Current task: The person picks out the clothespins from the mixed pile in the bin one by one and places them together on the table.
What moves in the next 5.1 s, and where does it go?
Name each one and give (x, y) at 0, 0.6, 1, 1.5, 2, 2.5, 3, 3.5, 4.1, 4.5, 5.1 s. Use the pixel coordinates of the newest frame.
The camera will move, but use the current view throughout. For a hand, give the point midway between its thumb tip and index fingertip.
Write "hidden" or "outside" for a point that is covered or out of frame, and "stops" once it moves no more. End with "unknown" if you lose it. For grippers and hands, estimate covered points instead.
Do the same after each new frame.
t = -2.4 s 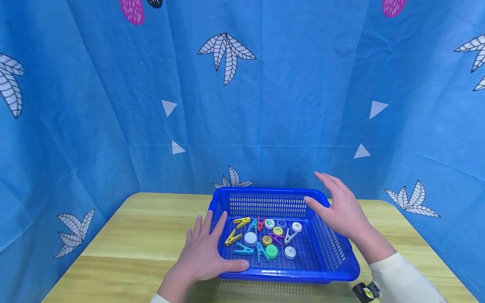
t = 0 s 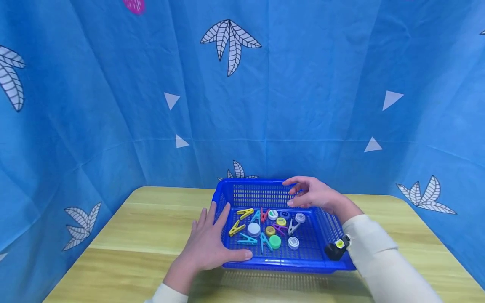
white clothespin: (292, 228) (292, 228) (292, 228) (292, 228) (292, 224) (292, 223) (291, 224) (292, 224) (292, 223) (290, 222) (289, 219)
right hand: (286, 193) (291, 210) (293, 218) (293, 220) (293, 221) (294, 223) (291, 224) (289, 224) (291, 225) (288, 222) (288, 219)

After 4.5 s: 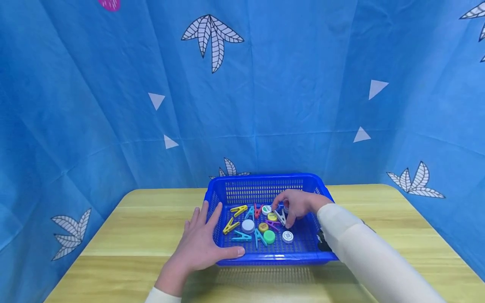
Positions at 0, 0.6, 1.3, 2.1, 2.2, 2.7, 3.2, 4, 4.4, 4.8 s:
white clothespin: (281, 217) (280, 214) (288, 203) (303, 193) (306, 192) (319, 191) (331, 198) (341, 211) stops
right hand: (280, 217) (280, 213) (286, 205) (301, 193) (304, 192) (318, 191) (330, 196) (339, 211) (337, 214) (337, 215)

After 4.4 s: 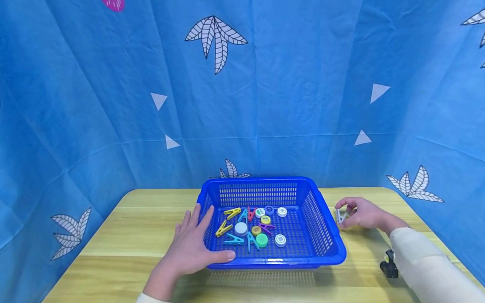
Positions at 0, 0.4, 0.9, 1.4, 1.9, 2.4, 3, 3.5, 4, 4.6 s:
right hand: (337, 216) (337, 217) (340, 210) (343, 211) (342, 214) (348, 222) (346, 222) (347, 218) (335, 193) (316, 184)

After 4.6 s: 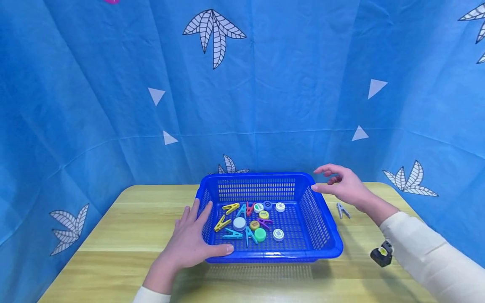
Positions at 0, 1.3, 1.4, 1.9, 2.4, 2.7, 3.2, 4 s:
right hand: (314, 179) (281, 167) (278, 168) (264, 186) (263, 208) (262, 214) (265, 216) (266, 219)

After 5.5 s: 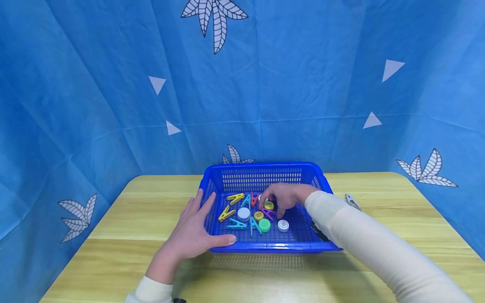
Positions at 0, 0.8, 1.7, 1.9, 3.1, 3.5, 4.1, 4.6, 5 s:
purple clothespin: (269, 213) (270, 202) (283, 184) (290, 178) (338, 182) (348, 188) (359, 194) (364, 197) (367, 202)
right hand: (271, 213) (272, 201) (284, 183) (291, 178) (339, 184) (348, 189) (359, 195) (364, 198) (365, 204)

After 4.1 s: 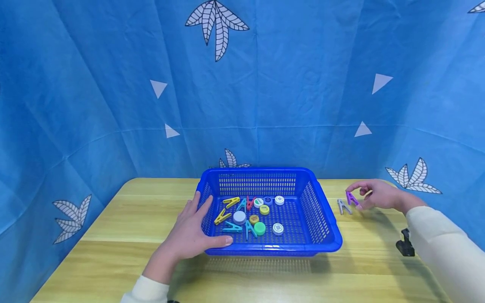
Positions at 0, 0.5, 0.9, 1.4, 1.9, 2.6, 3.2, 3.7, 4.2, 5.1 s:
purple clothespin: (352, 198) (356, 201) (359, 206) (358, 206) (357, 206) (356, 206) (356, 206) (356, 206) (356, 206) hidden
right hand: (351, 200) (356, 203) (357, 208) (357, 208) (357, 208) (359, 206) (349, 189) (324, 173) (295, 165) (268, 179)

